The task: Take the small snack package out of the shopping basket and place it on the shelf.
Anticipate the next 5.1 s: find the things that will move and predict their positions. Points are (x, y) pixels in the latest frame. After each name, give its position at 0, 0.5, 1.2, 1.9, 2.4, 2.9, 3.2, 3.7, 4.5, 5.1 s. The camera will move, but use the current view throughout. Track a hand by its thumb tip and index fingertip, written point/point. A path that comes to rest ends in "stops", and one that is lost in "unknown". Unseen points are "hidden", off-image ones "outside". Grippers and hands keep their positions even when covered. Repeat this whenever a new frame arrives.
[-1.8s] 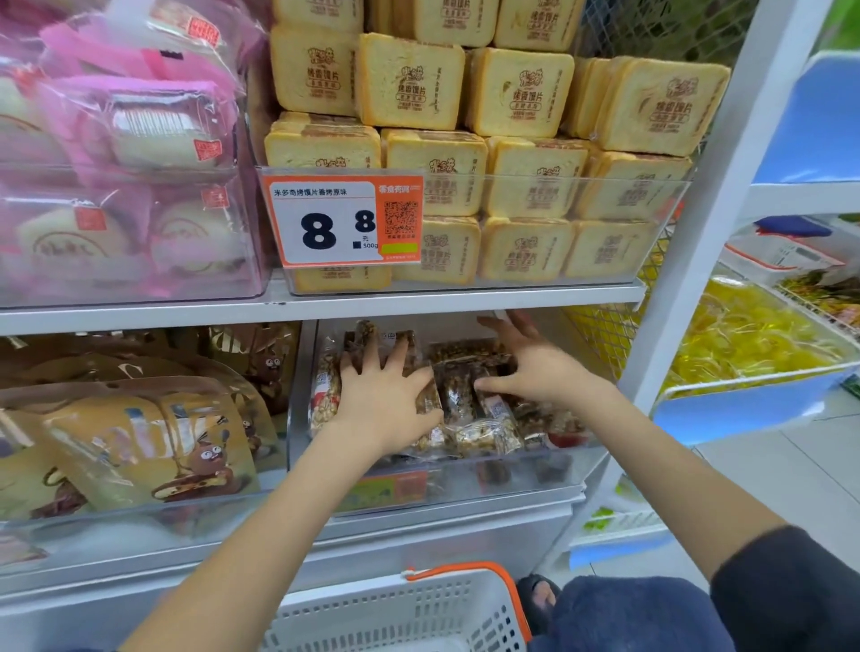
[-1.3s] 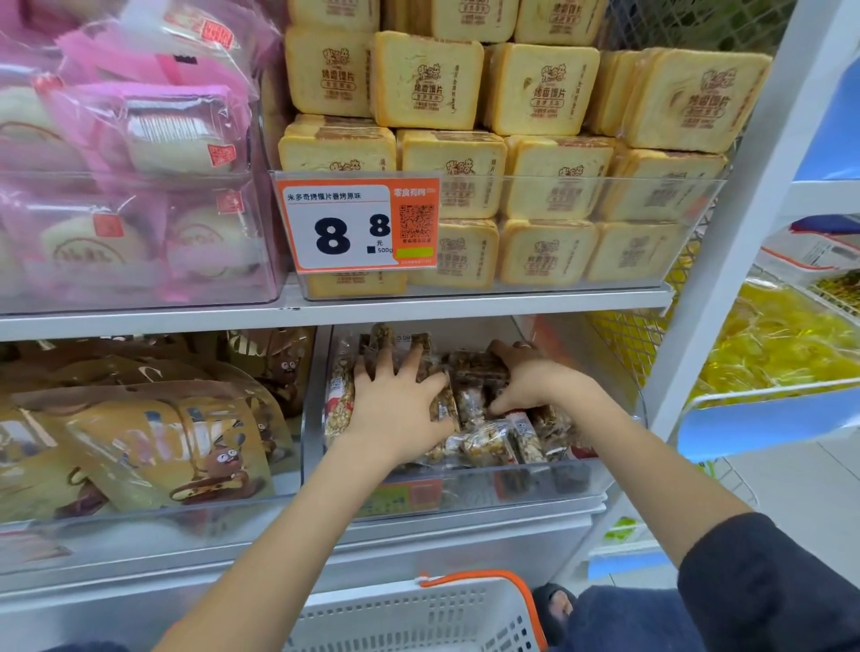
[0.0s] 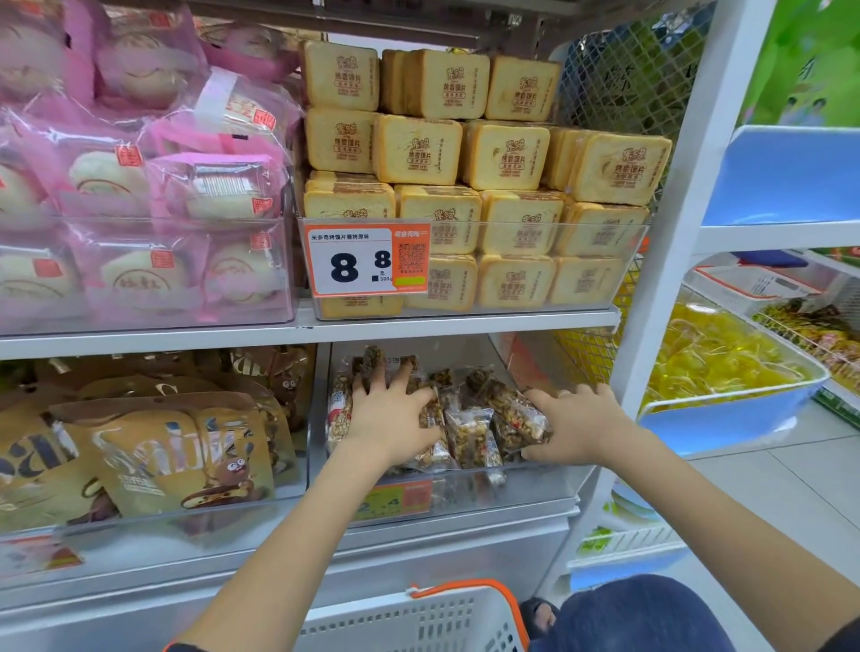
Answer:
clear-wrapped nut bar: (513, 414) (520, 390) (379, 409) (462, 399) (438, 423) stops
clear-wrapped nut bar: hidden hidden (354, 390) (401, 416) (397, 421) (404, 415) (404, 414) (405, 415) (403, 418) (400, 420)
left hand: (439, 424)/(436, 388) (442, 435)/(434, 390) (392, 402)/(322, 364) (407, 387)/(412, 382) (421, 412)/(423, 381) (418, 412)/(419, 380) (423, 413)/(421, 379) (422, 413)/(422, 379) (414, 412)/(417, 379) (416, 407)/(418, 380)
right hand: (518, 445)/(523, 386) (549, 414)/(534, 354) (369, 493)/(395, 409) (432, 440)/(480, 380) (470, 391)/(455, 378) (465, 384)/(447, 383) (495, 378)/(500, 397) (465, 370)/(485, 355) (532, 402)/(519, 382) (524, 397)/(520, 384)

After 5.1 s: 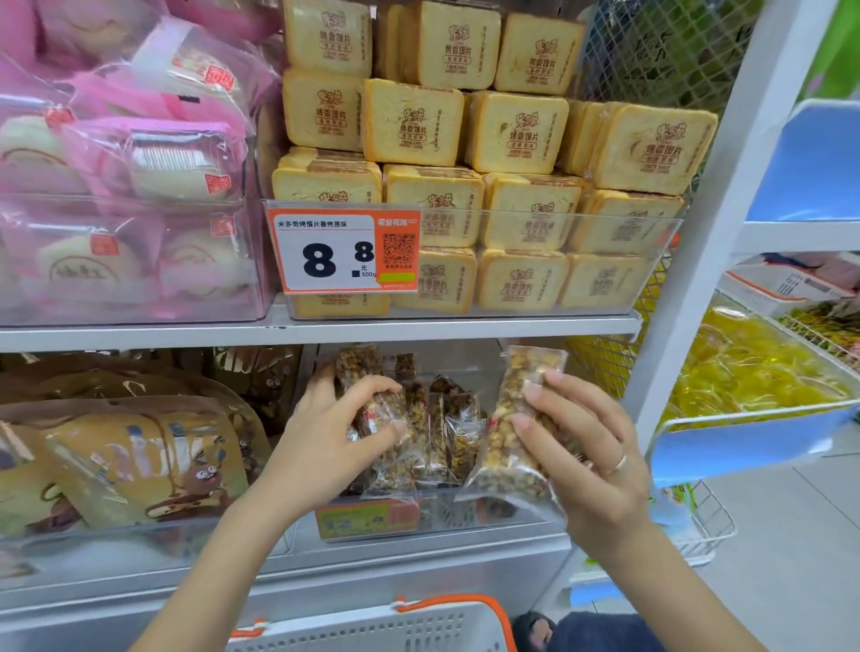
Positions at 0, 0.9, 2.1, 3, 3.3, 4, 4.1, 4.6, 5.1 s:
nut bar with silvery wrapper seam: (517, 428) (398, 431) (407, 422) (402, 431) (397, 434) (402, 432) (403, 430) (407, 427) (401, 433)
nut bar with red-white label: hidden (447, 428) (463, 427) (463, 427) (463, 427) (463, 427) (463, 427) (463, 427) (472, 432)
nut bar with red-white label: hidden hidden (476, 370) (486, 375) (491, 370) (561, 421) stops
left hand: (404, 419)/(407, 387) (427, 422)/(392, 362) (437, 429)/(405, 364) (429, 430)/(396, 361) (438, 430)/(392, 360) (429, 436)/(397, 367) (429, 437)/(400, 370) (438, 435)/(399, 363) (436, 427)/(388, 357)
right hand: (525, 418)/(520, 404) (446, 445)/(443, 433) (479, 374)/(475, 364) (480, 377)/(482, 360) (506, 353)/(515, 339) (504, 418)/(485, 389) (487, 415)/(484, 386) (472, 385)/(465, 365) (444, 379)/(443, 389)

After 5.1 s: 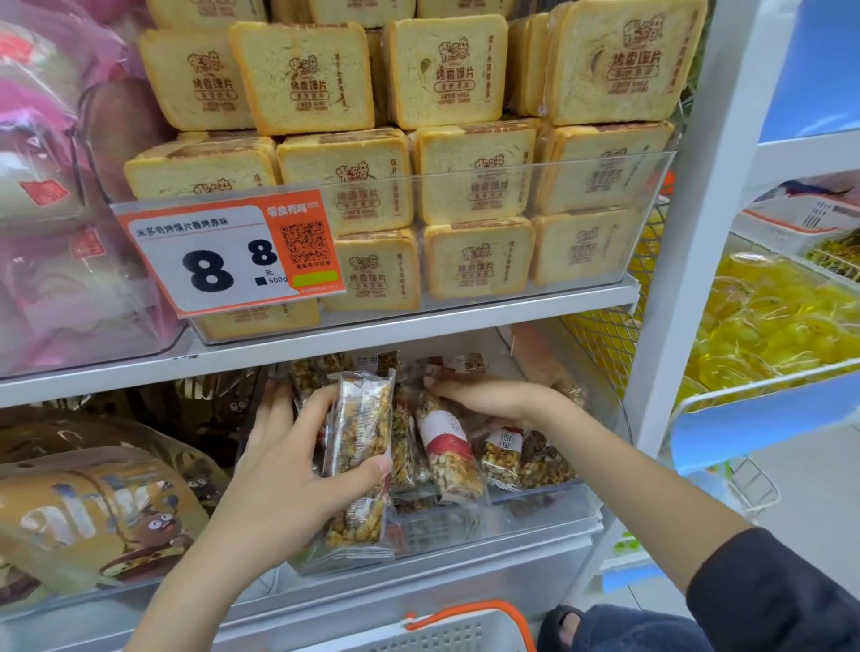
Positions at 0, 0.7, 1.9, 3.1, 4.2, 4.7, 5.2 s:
nut bar with silvery wrapper seam: (359, 460) (400, 414) (407, 427) stops
nut bar with red-white label: (447, 446) (441, 493) (443, 472) stops
nut bar with red-white label: (450, 366) (450, 366) (450, 366) (466, 368) (485, 353) stops
left hand: (392, 454)/(344, 368) (423, 432)/(421, 395) (455, 513)/(432, 451) stops
right hand: (422, 380)/(428, 388) (445, 390)/(440, 390) (419, 417)/(433, 415) (493, 312)/(490, 320) (478, 391)/(451, 376) (440, 451)/(472, 443) (438, 469)/(460, 440)

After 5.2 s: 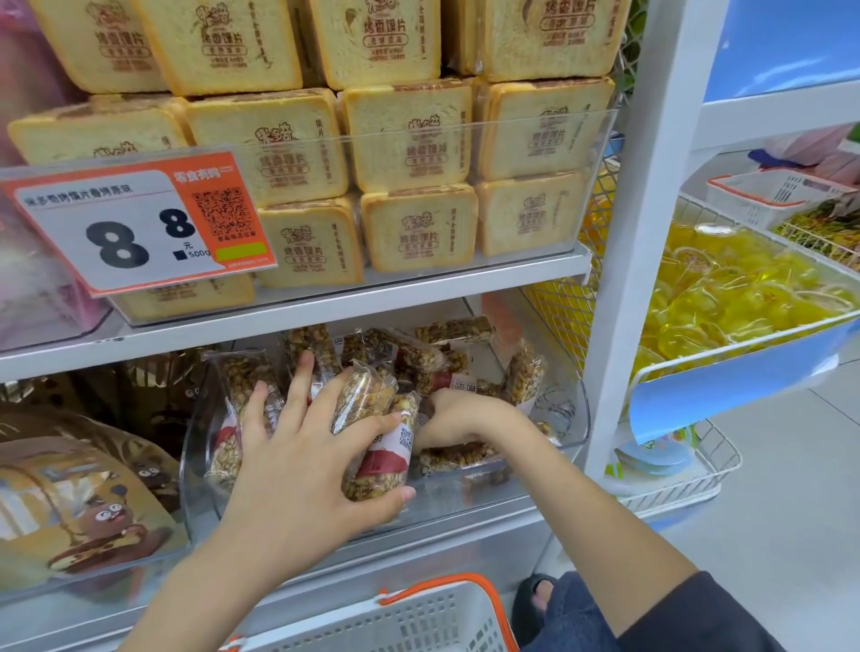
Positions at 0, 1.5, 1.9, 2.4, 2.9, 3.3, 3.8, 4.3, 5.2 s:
nut bar with red-white label: (524, 376) (524, 376) (524, 376) (512, 362) (503, 350) (496, 391) (464, 404) (465, 406) (453, 409)
nut bar with red-white label: hidden (456, 425) (438, 445) (439, 424) (442, 439) stops
right hand: (402, 448)/(427, 419) (428, 412)/(436, 403) (404, 413)/(422, 399) (457, 390)/(451, 365) (490, 402)/(473, 356) (510, 388)/(509, 357) (462, 349)/(480, 355) (530, 434)/(504, 418) (499, 457)/(481, 448)

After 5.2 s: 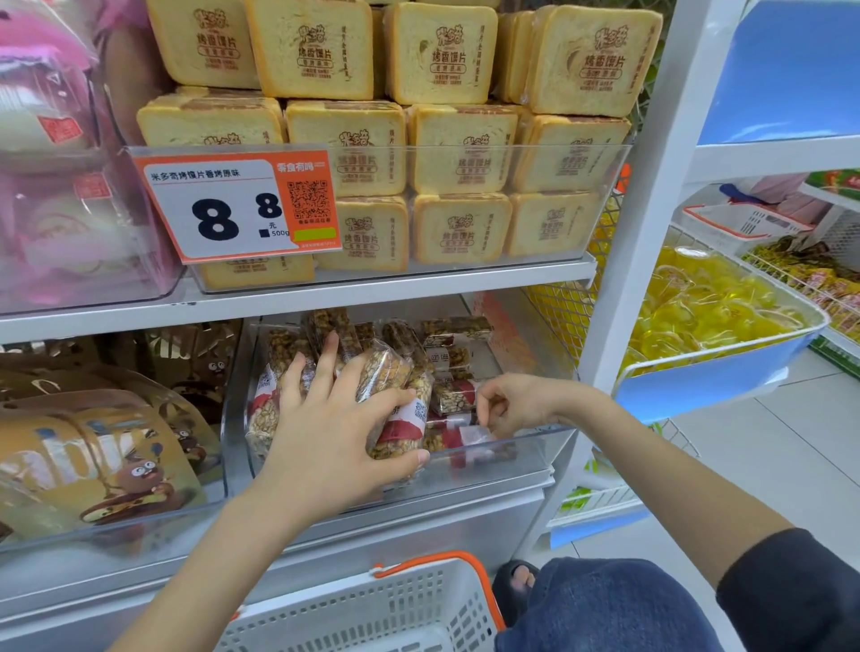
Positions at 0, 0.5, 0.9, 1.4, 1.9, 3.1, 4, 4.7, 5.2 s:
nut bar with red-white label: (460, 395) (460, 395) (465, 401) (503, 391) (511, 378) (492, 389) stops
nut bar with red-white label: (456, 328) (456, 328) (456, 328) (456, 328) (456, 328) (453, 340) (428, 316) (455, 326) (418, 330)
right hand: (499, 439)/(484, 430) (488, 431)/(480, 420) (468, 417)/(466, 385) (506, 380)/(495, 351) (478, 443)/(489, 395) (463, 379)/(437, 349) (447, 306)/(441, 297) (456, 292)/(448, 286) (438, 344)/(430, 323)

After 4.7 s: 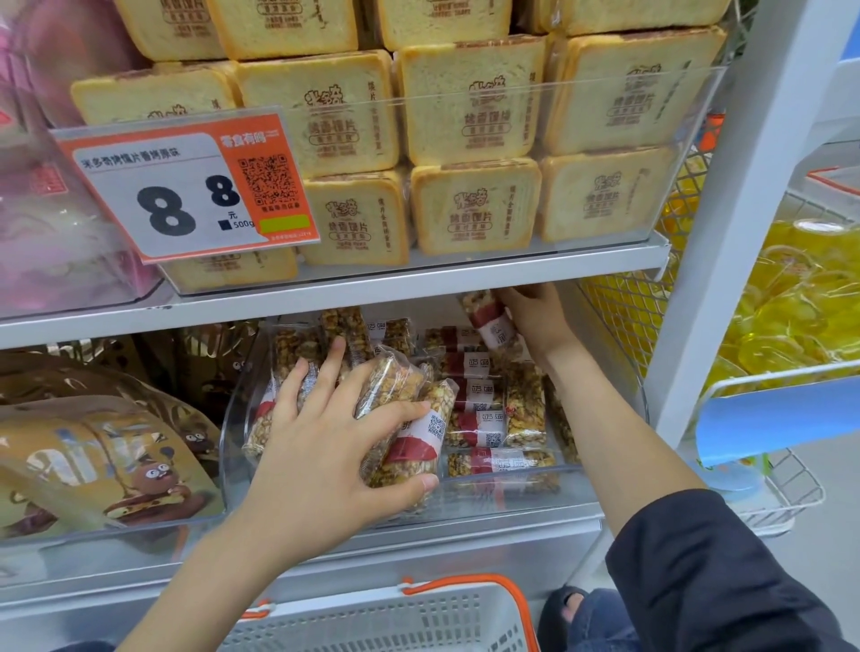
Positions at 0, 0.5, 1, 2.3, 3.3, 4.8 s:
nut bar with red-white label: (524, 405) (524, 405) (524, 405) (506, 386) (464, 353) (475, 389)
nut bar with red-white label: (493, 324) (453, 329) stops
right hand: (495, 285)/(487, 278) (476, 343)/(467, 320) (480, 336)/(470, 333) (507, 372)/(528, 373) (496, 358)/(473, 331) (504, 370)/(518, 350)

